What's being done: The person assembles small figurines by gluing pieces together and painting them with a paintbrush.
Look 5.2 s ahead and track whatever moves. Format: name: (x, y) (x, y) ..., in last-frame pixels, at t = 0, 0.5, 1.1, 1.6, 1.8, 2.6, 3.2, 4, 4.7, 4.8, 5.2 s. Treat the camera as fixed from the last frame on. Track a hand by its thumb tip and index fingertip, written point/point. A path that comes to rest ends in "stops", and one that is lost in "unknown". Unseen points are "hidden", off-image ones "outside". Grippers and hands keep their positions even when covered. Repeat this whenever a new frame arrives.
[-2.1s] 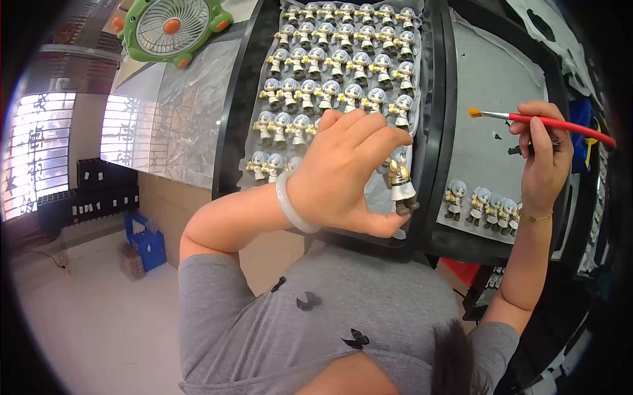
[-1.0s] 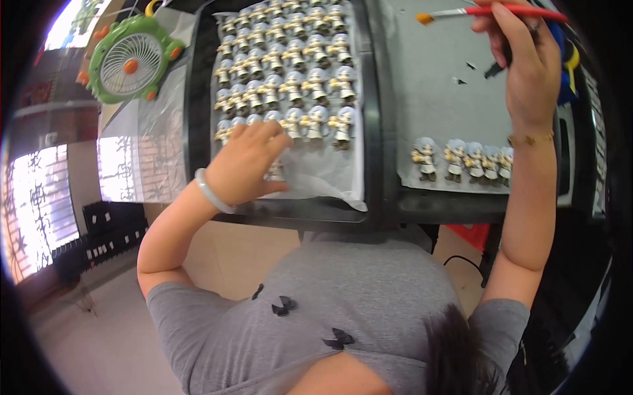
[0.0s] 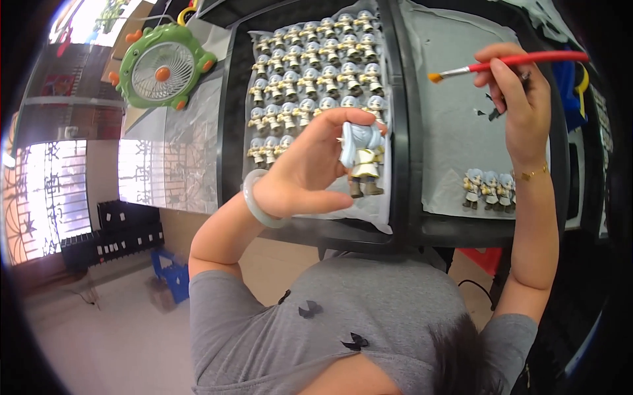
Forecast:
red paintbrush: (508, 61) (498, 76) (482, 85) (475, 93) (472, 94) (488, 75) (493, 78) (500, 81) (497, 82) (496, 82) (485, 93)
black craft knife: (498, 111) (482, 113) (471, 118) (466, 125) (464, 127) (486, 117) (510, 99) (515, 101) (483, 115) (481, 115) (471, 124)
blue-haired figurine in white dress: (363, 159) (350, 167) (352, 181) (350, 174) (350, 175) (328, 200) hidden hidden hidden hidden hidden
blue-haired figurine in white dress: (472, 189) (472, 189) (472, 189) (472, 189) (472, 189) (472, 189) (468, 201) (350, 166) (364, 182) (361, 184) (362, 179)
left hand: (350, 210)/(370, 116) (340, 209)/(333, 125) (362, 209)/(355, 147) (363, 202)/(346, 148) (362, 203)/(342, 155) (327, 217)/(336, 184) (464, 190)/(459, 177) (352, 214)/(356, 116) (362, 211)/(381, 138) (364, 212)/(382, 133) (369, 216)/(356, 166)
right hand: (498, 63)/(478, 56) (487, 77)/(471, 69) (478, 85)/(461, 77) (474, 93)/(456, 86) (474, 93)/(455, 87) (495, 72)/(473, 65) (505, 39)/(495, 39) (486, 84)/(474, 86) (484, 89)/(468, 85) (484, 87)/(468, 83) (482, 96)/(464, 87)

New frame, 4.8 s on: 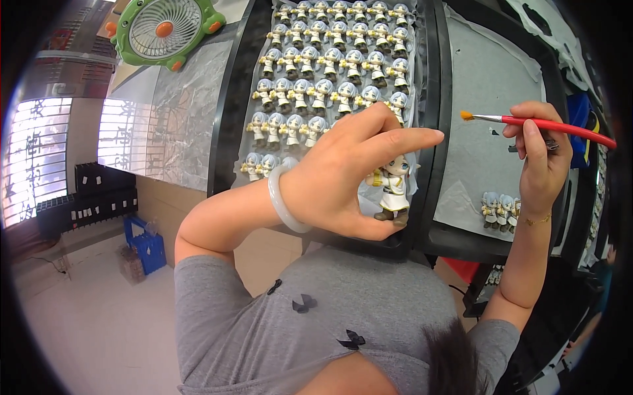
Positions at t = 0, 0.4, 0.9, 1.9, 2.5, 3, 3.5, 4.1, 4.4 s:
red paintbrush: (540, 123) (529, 131) (543, 113) hidden (537, 87) (538, 128) (538, 130) (537, 115) (487, 96)
black craft knife: (518, 148) (509, 154) (521, 148) (553, 146) (565, 117) (542, 148) (543, 149) (536, 133) (494, 105)
blue-haired figurine in white dress: (394, 189) (386, 180) (368, 162) (354, 192) stops
blue-haired figurine in white dress: (490, 209) (490, 209) (490, 209) (490, 209) (474, 175) (406, 166) (400, 163) (380, 139) (381, 205)
left hand: (390, 219)/(431, 142) (389, 221)/(384, 165) (365, 188)/(382, 144) (491, 190)/(479, 174) (467, 166)/(484, 152) (383, 219)/(421, 107) (382, 183)/(413, 126) (372, 172)/(387, 124) (365, 215)/(392, 188)
right hand: (527, 124)/(514, 114) (526, 132)/(511, 118) (553, 113)/(533, 100) (579, 97)/(567, 91) (556, 89)/(545, 90) (521, 128)/(510, 121) (522, 129)/(510, 124) (507, 115)/(500, 115) (481, 102)/(485, 114)

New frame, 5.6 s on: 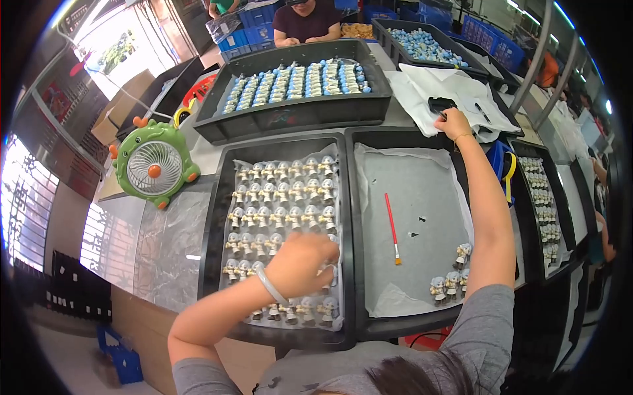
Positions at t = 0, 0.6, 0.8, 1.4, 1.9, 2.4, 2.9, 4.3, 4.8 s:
black craft knife: (442, 118) (450, 105) (452, 98) hidden hidden hidden hidden (313, 186) (263, 263)
white tissue paper sheet: (420, 111) (432, 112) (430, 111) (401, 98) (409, 102) (412, 103) (422, 118) (237, 243) (258, 280)
left hand: (327, 269)/(333, 263) (421, 105)/(420, 110) (420, 112)/(412, 110) (405, 123)/(401, 111) (406, 121)/(403, 105) (423, 128)/(424, 107) (392, 135)/(391, 104) (311, 315)/(311, 310) (309, 322)/(317, 313)
right hand: (436, 128)/(441, 124) (439, 108)/(444, 114) (440, 102)/(443, 109) (421, 120)/(422, 112) (438, 112)/(437, 110) (440, 110)/(437, 110) (454, 112)/(453, 113) (308, 201)/(309, 179) (259, 276)/(256, 264)

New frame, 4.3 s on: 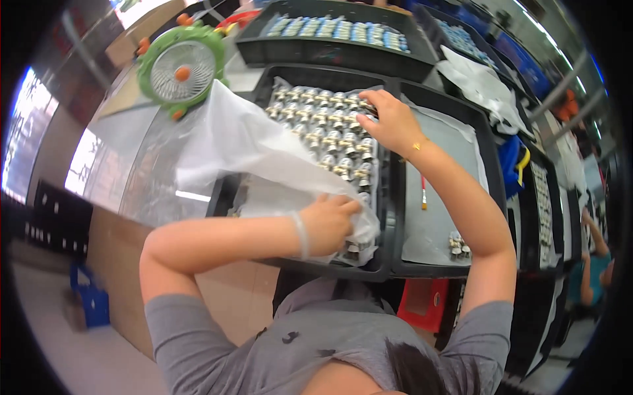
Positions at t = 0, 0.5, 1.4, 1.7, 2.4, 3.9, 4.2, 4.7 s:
black craft knife: (368, 106) (291, 173) (327, 116) (360, 106) (357, 116) (404, 91) (378, 84) (401, 97)
white tissue paper sheet: (265, 153) (279, 198) (308, 179) (287, 144) (266, 146) (320, 154) (320, 158) (324, 159)
left hand: (337, 242)/(336, 237) (331, 251)/(340, 243) (245, 205)/(274, 179) (199, 156)/(232, 90) (219, 42)/(220, 45) (334, 141)/(344, 113) (316, 222)/(348, 173) (289, 248)/(327, 229)
right hand: (360, 118)/(364, 100) (299, 180)/(300, 163) (332, 138)/(324, 138) (352, 124)/(348, 122) (338, 157)/(337, 153) (376, 105)/(383, 99) (368, 104)/(383, 98) (372, 112)/(380, 100)

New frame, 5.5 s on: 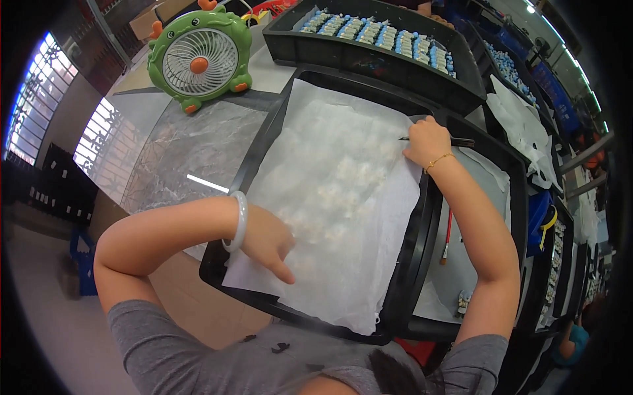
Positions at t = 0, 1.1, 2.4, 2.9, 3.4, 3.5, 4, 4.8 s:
black craft knife: (440, 141) (362, 195) (361, 234) stops
white tissue paper sheet: (326, 202) (324, 210) (319, 204) (331, 206) (335, 202) (335, 200) (344, 201) (330, 200)
blue-haired figurine in white dress: hidden hidden (490, 276) (466, 235) (412, 230) (402, 223) (395, 188) (379, 147)
left hand: (278, 279)/(272, 268) (347, 178)/(368, 143) (359, 162)/(360, 134) (409, 160)/(412, 141) (409, 159)/(410, 144) (410, 158)/(411, 144) (381, 211)/(407, 175) (375, 188)/(392, 114)
right hand: (413, 151)/(416, 142) (340, 156)/(337, 163) (489, 279)/(495, 268) (466, 235)/(461, 215) (408, 228)/(403, 208) (398, 225)/(396, 200) (381, 190)/(396, 149) (394, 156)/(398, 143)

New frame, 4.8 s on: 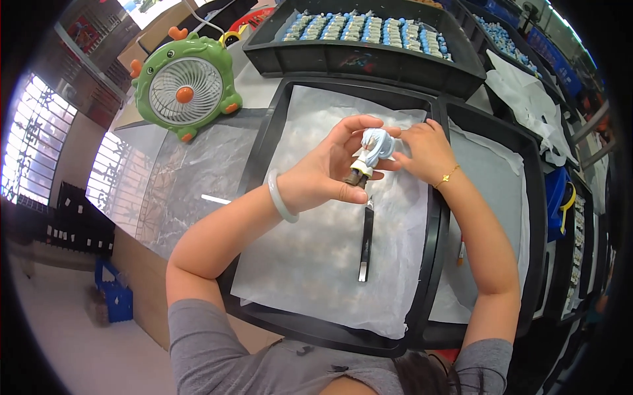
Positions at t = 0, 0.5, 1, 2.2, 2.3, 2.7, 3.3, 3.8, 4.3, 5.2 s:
black craft knife: (367, 240) (367, 240) (367, 240) (465, 217) (461, 221) (432, 249) (419, 264) (417, 261) (433, 253) (420, 263)
blue-haired figurine in white dress: (369, 158) (372, 175) (375, 179) (388, 208) (391, 220) (390, 233) (393, 238) (391, 242) (390, 235) (389, 240)
left hand: (368, 206)/(380, 116) (368, 231)/(384, 137) (376, 219)/(388, 146) (389, 200)/(401, 205) (394, 213)/(404, 214) (392, 265)/(410, 243) (395, 272)/(403, 244) (391, 280)/(402, 245) (394, 271)/(401, 235) (389, 276)/(400, 241)
right hand: (397, 155)/(399, 140) (397, 157)/(401, 143) (400, 152)/(404, 143) (470, 221)/(463, 183) (463, 234)/(455, 196) (436, 258)/(429, 240) (424, 274)/(423, 255) (428, 276)/(424, 251) (438, 261)/(434, 242) (418, 273)/(416, 246)

